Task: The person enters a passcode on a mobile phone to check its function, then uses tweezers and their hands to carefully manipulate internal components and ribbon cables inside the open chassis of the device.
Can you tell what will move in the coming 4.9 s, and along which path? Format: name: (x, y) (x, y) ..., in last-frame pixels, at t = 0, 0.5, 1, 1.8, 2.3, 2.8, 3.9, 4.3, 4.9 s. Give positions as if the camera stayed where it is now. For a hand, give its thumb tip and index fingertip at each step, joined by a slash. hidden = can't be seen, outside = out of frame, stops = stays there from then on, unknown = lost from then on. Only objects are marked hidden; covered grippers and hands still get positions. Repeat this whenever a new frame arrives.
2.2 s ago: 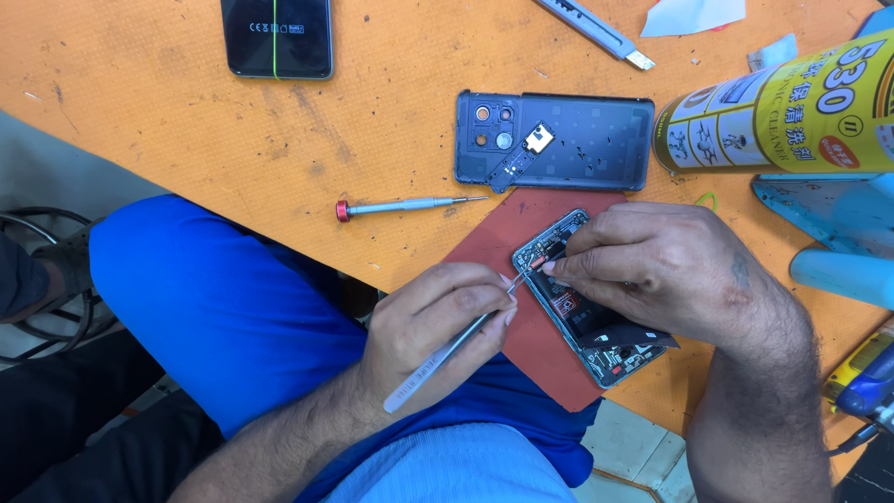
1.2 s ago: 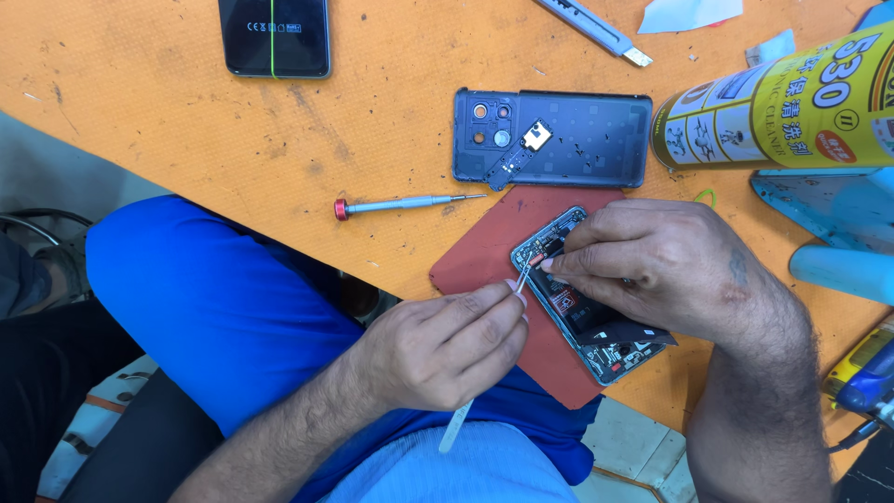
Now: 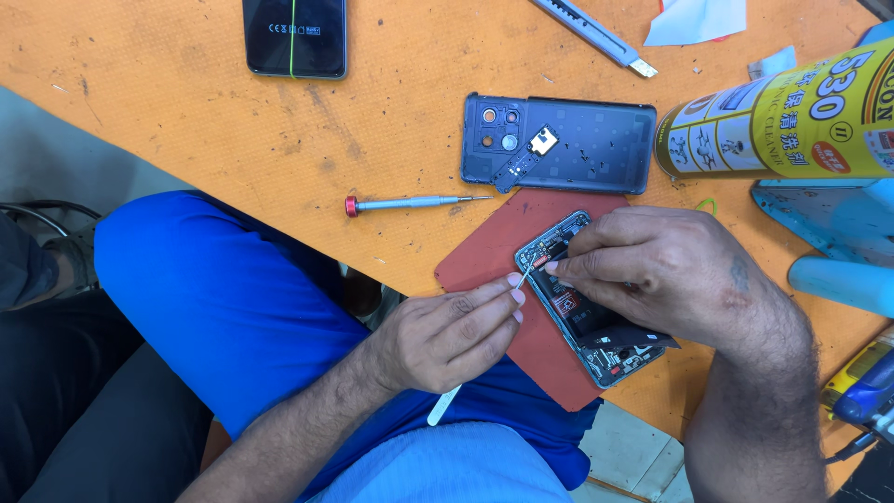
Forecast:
metal tweezers: (482, 342) (489, 349) (485, 349) (401, 211) (404, 141) stops
opened phone chassis: (591, 300) (592, 300) (591, 299) (587, 308) (587, 308) (592, 310) (610, 325) (632, 328) (622, 322)
left hand: (504, 322)/(509, 318) (513, 328)/(504, 332) (505, 328)/(507, 324) (410, 202)/(419, 180) (437, 161)/(447, 137) (541, 325)/(538, 225) (549, 334)/(546, 239) (555, 387)/(589, 390) (402, 13)/outside
right hand: (578, 292)/(563, 268) (579, 294)/(571, 271) (579, 295)/(567, 269) (595, 261)/(605, 236) (599, 241)/(626, 224) (571, 275)/(600, 226) (557, 290)/(578, 209) (616, 371)/(624, 292) (596, 323)/(620, 247)

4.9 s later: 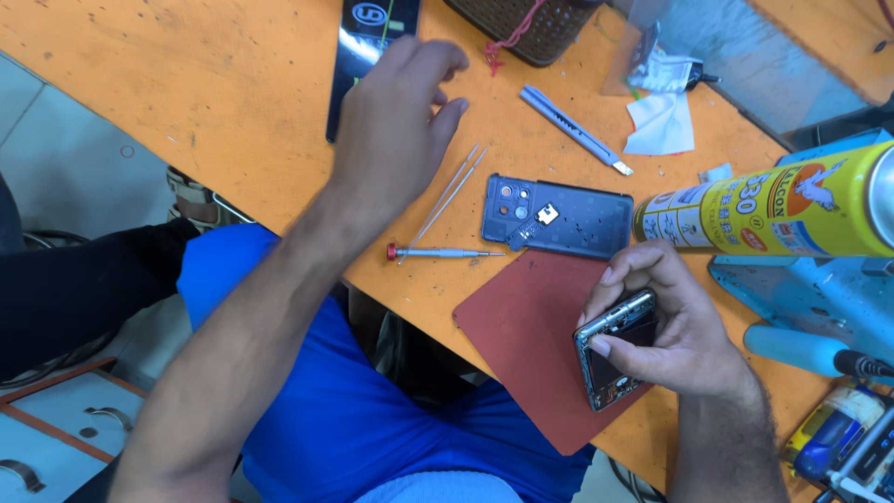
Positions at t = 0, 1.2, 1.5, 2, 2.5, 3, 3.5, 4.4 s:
opened phone chassis: (617, 349) (611, 347) (612, 346) (611, 348) (609, 323) (612, 342) stops
pink string with SIM ejector pin: (511, 36) (566, 94) (567, 134) (561, 133) (549, 109) (574, 141) (577, 151) (541, 43)
left hand: (463, 103)/(460, 68) (528, 253)/(544, 196) (550, 286)/(573, 270) (543, 271)/(550, 251) (546, 291)/(545, 277) (563, 314)/(560, 298) (561, 325)/(556, 310) (534, 240)/(503, 175)
right hand: (597, 345)/(616, 282) (584, 327)/(595, 271) (583, 332)/(592, 267) (578, 339)/(587, 280) (586, 330)/(610, 261) (590, 349)/(613, 283) (582, 349)/(613, 277) (582, 326)/(605, 266)

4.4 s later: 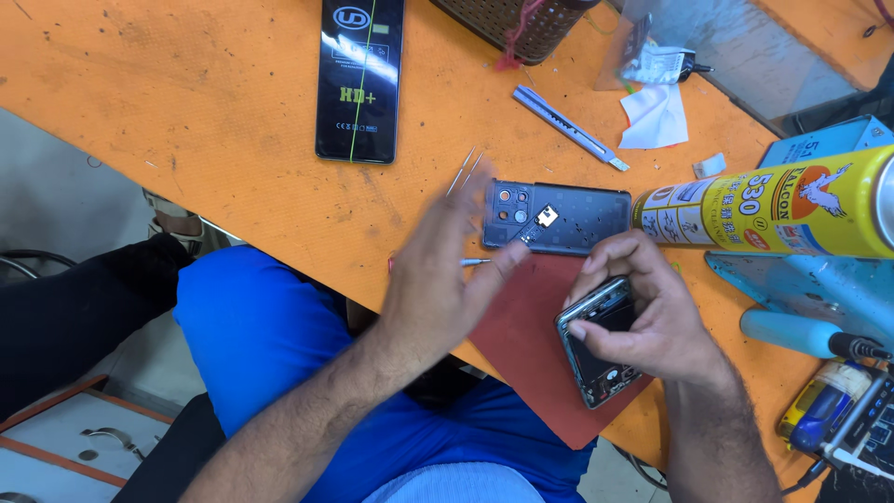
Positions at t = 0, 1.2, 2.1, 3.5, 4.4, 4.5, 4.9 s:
metal tweezers: (457, 182) (457, 182) (457, 182) (457, 182) (457, 182) (457, 182) (448, 201)
opened phone chassis: (601, 342) (543, 346) (542, 347) (561, 334) (585, 339) stops
small SIM tray: hidden (585, 281) (588, 280) (590, 204) stops
left hand: (525, 253)/(489, 188) (560, 336)/(531, 325) (560, 339)/(530, 323) (554, 324)/(550, 287) (561, 398)/(547, 371) (549, 407)/(535, 376) (445, 238)/(426, 208)
right hand: (575, 330)/(595, 269) (601, 294)/(588, 267) (595, 284)/(594, 251) (612, 250)/(615, 230) (583, 325)/(572, 288) (580, 328)/(571, 288) (594, 352)/(586, 321)

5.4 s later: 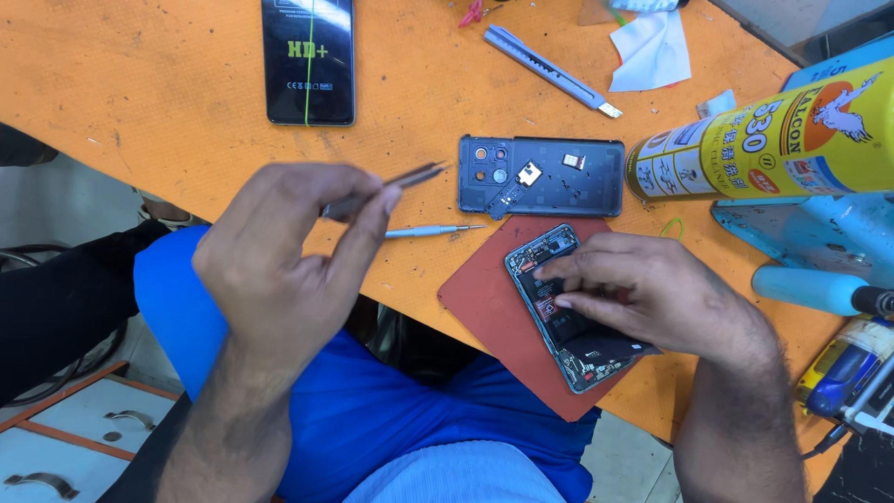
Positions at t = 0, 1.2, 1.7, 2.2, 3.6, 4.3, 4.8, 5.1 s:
metal tweezers: (370, 196) (456, 309) (446, 319) (449, 337) (450, 345) (442, 327) (444, 329) (433, 325)
left hand: (388, 191)/(365, 187) (496, 297)/(490, 274) (488, 304)/(487, 284) (490, 310)/(485, 297) (491, 309)/(489, 296) (491, 304)/(486, 289) (493, 305)/(487, 295) (483, 300)/(480, 281)

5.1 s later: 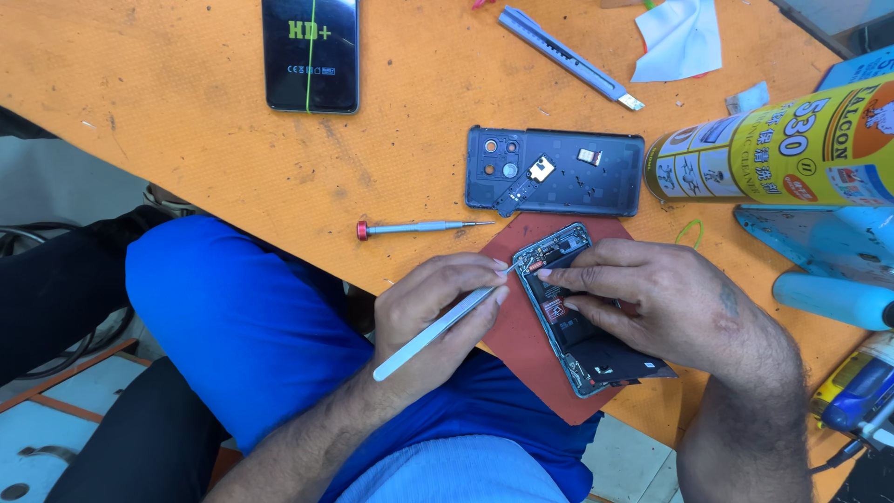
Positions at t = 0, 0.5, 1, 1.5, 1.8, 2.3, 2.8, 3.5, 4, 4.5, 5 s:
metal tweezers: (444, 323) (435, 314) (449, 320) (461, 342) (469, 351) (460, 338) (459, 345) (480, 342) (463, 353) (453, 355) (467, 359)
left hand: (497, 299)/(495, 280) (493, 292)/(485, 262) (502, 297)/(496, 279) (509, 307)/(502, 287) (505, 314)/(511, 294) (514, 306)/(511, 287) (511, 310)/(508, 295) (514, 332)/(516, 308) (493, 331)/(498, 311) (504, 317)/(499, 303) (499, 330)/(504, 311)
right hand: (583, 313)/(555, 281) (583, 307)/(550, 273) (582, 312)/(554, 276) (583, 313)/(554, 277) (581, 311)/(554, 277) (584, 314)/(557, 282) (583, 318)/(556, 286) (582, 313)/(559, 275) (563, 287)/(558, 257) (570, 295)/(556, 271) (566, 302)/(556, 281)

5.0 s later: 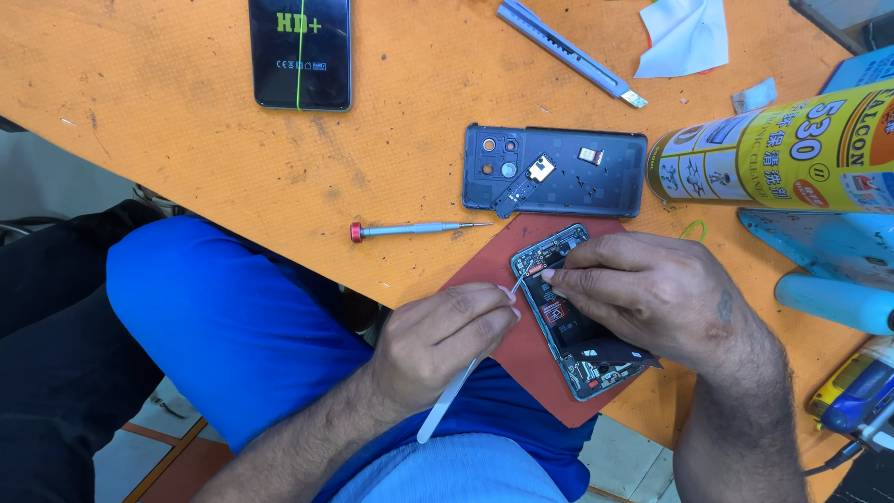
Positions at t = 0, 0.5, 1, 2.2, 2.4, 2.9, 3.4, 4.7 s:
metal tweezers: (469, 361) (489, 360) (485, 362) (445, 350) (451, 342) (454, 344) (453, 343) (404, 176)
left hand: (502, 331)/(507, 312) (512, 325)/(514, 322) (511, 328)/(507, 331) (491, 305)/(482, 304) (494, 305)/(485, 293) (497, 307)/(489, 295) (497, 309)/(489, 294) (409, 175)/(409, 159)
right hand: (570, 302)/(560, 281) (572, 304)/(560, 282) (566, 272)/(567, 245) (571, 292)/(569, 270) (567, 291)/(556, 260) (556, 296)/(548, 266) (562, 312)/(554, 291) (546, 365)/(618, 275)

